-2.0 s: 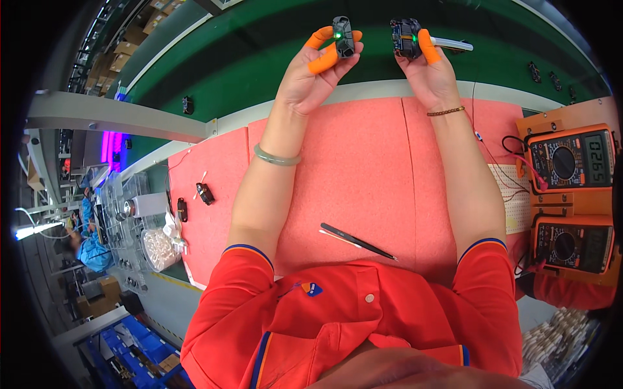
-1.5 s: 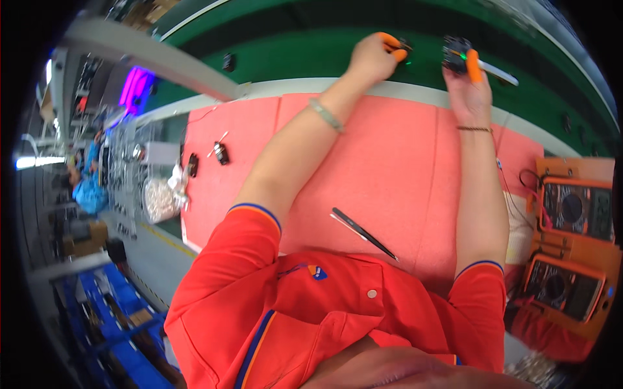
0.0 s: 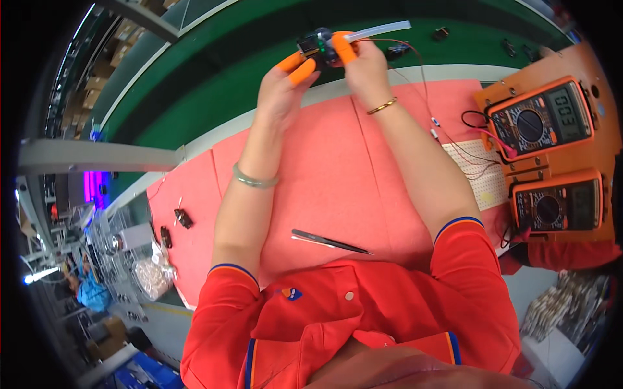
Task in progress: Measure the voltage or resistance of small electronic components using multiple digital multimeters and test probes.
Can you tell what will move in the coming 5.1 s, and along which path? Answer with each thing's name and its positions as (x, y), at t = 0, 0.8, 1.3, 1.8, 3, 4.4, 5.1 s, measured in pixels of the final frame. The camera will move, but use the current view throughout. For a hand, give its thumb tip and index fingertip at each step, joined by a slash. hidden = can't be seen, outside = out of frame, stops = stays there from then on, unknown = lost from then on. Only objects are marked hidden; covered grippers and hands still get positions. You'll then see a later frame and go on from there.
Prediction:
black test clip with white tube and wires: (331, 47) (311, 48) (360, 29) (347, 33) (326, 34) (352, 37) (349, 38)
small black circuit module: (322, 56) (306, 54) (292, 52) (282, 48) (476, 40) stops
small black circuit module: (309, 46) (296, 49) (349, 32) (339, 35) (392, 40) stops
small black circuit module: hidden hidden (140, 145) (140, 145) (262, 59) (305, 43) (320, 53)
left hand: (308, 64)/(310, 51) (297, 63)/(300, 53) (273, 61)/(290, 50) (255, 53)/(276, 43) (269, 64)/(267, 58) (285, 58)/(292, 43) (191, 113)/(183, 110)
right hand: (334, 43)/(333, 38) (323, 49)/(321, 42) (362, 32)/(363, 24) (352, 39)/(353, 28) (330, 45)/(331, 44) (363, 42)/(358, 35) (359, 40)/(354, 36)

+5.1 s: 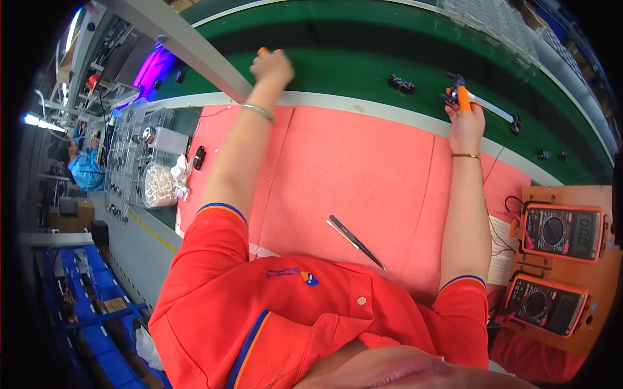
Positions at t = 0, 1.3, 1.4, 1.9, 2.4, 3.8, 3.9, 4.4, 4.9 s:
black test clip with white tube and wires: (457, 89) (429, 89) (436, 90) (423, 85) (422, 82) (441, 86) (449, 90) (453, 90) (458, 92)
small black circuit module: hidden (419, 88) (425, 88) (433, 88) (433, 87) (406, 79) (404, 70) (417, 75) (479, 106)
left hand: (289, 64)/(284, 58) (416, 100)/(415, 85) (417, 101)/(415, 84) (406, 93)/(407, 81) (401, 86)/(402, 74) (399, 75)/(398, 70) (394, 68)/(399, 64) (409, 69)/(421, 72) (358, 61)/(350, 56)
right hand: (463, 97)/(460, 91) (433, 93)/(433, 86) (434, 93)/(433, 86) (425, 91)/(428, 86) (419, 96)/(428, 89) (438, 90)/(441, 83) (448, 90)/(449, 83) (457, 90)/(454, 85) (459, 94)/(455, 89)

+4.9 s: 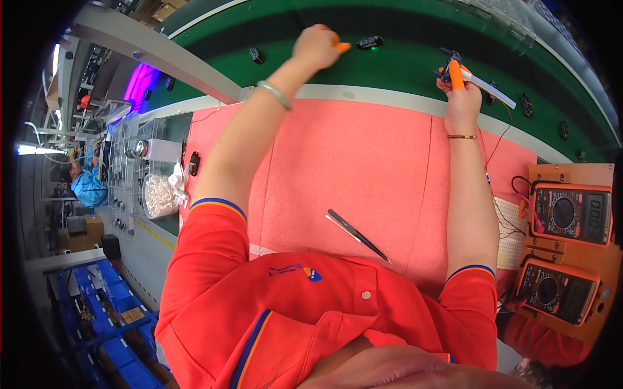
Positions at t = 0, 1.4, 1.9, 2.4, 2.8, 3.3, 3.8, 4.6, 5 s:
black test clip with white tube and wires: (452, 68) (419, 69) (419, 68) (431, 63) (433, 69) (442, 67) (425, 60) (422, 59) (416, 61)
small black circuit module: (256, 55) (370, 61) (387, 54) (346, 79) (347, 76) (408, 65) (490, 82) hidden hidden
small black circuit module: hidden (227, 64) (227, 64) (227, 64) (227, 64) (227, 64) (363, 44) (443, 77) (430, 63)
left hand: (343, 47)/(333, 43) (351, 60)/(345, 45) (399, 67)/(389, 50) (418, 76)/(412, 59) (416, 75)/(410, 65) (273, 40)/(267, 37) (340, 46)/(338, 37) (393, 71)/(397, 62) (399, 71)/(404, 64)
right hand: (453, 70)/(448, 65) (416, 72)/(415, 64) (421, 71)/(418, 62) (428, 74)/(430, 62) (430, 74)/(424, 66) (454, 69)/(434, 64) (433, 65)/(424, 60) (419, 68)/(421, 64) (419, 69)/(415, 65)

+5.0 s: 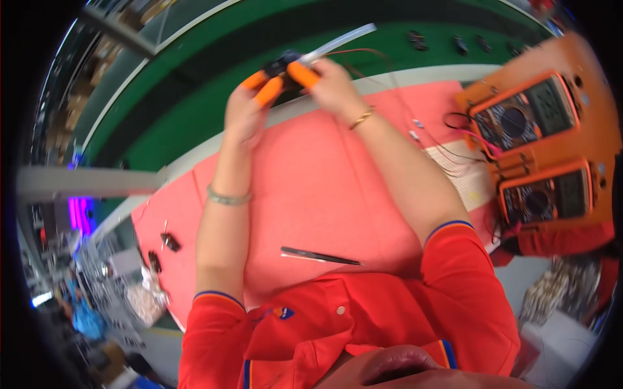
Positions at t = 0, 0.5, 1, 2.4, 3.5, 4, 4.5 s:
black test clip with white tube and wires: (289, 64) (304, 57) (325, 48) (297, 66) (321, 54) (325, 52) (304, 59)
small black circuit module: hidden hidden (276, 72) hidden hidden (294, 68) hidden
small black circuit module: (274, 72) (263, 82) (305, 55) (296, 70) (274, 72) (243, 89) (354, 56)
small black circuit module: hidden (130, 168) (130, 168) (130, 168) (130, 168) (130, 168) (167, 119)
left hand: (275, 84)/(279, 74) (277, 79)/(278, 71) (267, 77)/(261, 66) (270, 83)/(260, 66) (269, 77)/(279, 58) (248, 86)/(233, 77) (176, 121)/(166, 112)
right hand: (295, 70)/(291, 68) (314, 56)/(308, 53) (329, 52)/(327, 45) (301, 68)/(302, 62) (330, 55)/(326, 49) (332, 55)/(327, 48) (317, 61)/(311, 52)

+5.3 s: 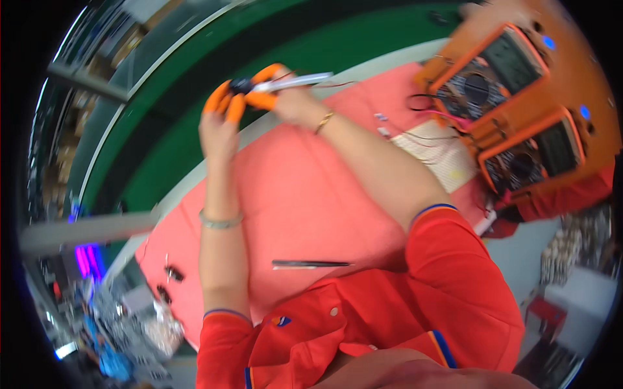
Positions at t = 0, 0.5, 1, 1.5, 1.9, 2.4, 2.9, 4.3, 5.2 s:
black test clip with white tube and wires: (242, 88) (242, 92) (249, 93) (249, 94) (249, 95) (274, 72) (286, 41) (236, 41) (250, 100)
small black circuit module: (234, 90) (242, 90) (236, 99) (224, 114) (232, 106) (215, 101) (199, 102) (252, 90) (252, 90)
left hand: (239, 98)/(230, 86) (233, 96)/(232, 89) (245, 92)/(244, 86) (251, 86)/(246, 86) (243, 96)/(239, 89) (223, 94)/(221, 85) (200, 101)/(215, 83) (437, 198)/(440, 179) (461, 188)/(462, 171)
right hand: (251, 98)/(258, 86) (247, 113)/(250, 91) (250, 114)/(251, 88) (252, 102)/(252, 93) (253, 103)/(253, 95) (279, 68)/(274, 66) (295, 45)/(291, 43) (262, 52)/(253, 61) (265, 88)/(267, 104)

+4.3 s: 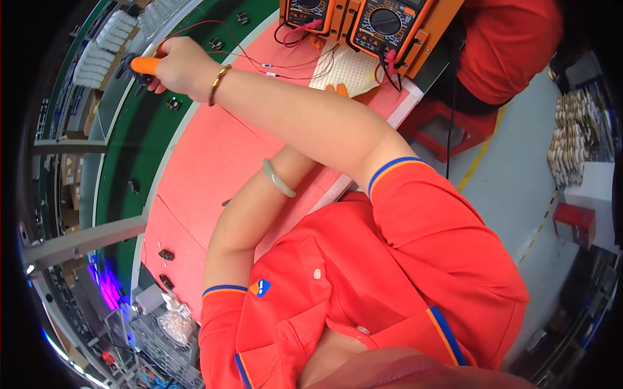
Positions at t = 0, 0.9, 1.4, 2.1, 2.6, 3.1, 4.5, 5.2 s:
black test clip with white tube and wires: (131, 68) (152, 91) (164, 85) (173, 101) (185, 82) (192, 75) (170, 101) (176, 89)
small black circuit module: (133, 185) (133, 185) (138, 159) (150, 115) (132, 130) (121, 281) hidden hidden
small black circuit module: hidden hidden hidden (123, 215) (123, 215) hidden (178, 103) (182, 88)
left hand: (346, 102)/(342, 86) (370, 85)/(365, 72) (143, 152)/(131, 154) (157, 120)/(161, 112) (143, 125)/(147, 116) (130, 262)/(124, 259) (166, 112)/(160, 108) (162, 107)/(158, 101)
right hand: (142, 66)/(144, 72) (154, 80)/(163, 89) (172, 78)/(170, 83) (179, 96)/(177, 95) (188, 81)/(187, 82) (193, 75)/(191, 76) (173, 93)/(169, 97) (178, 80)/(167, 97)

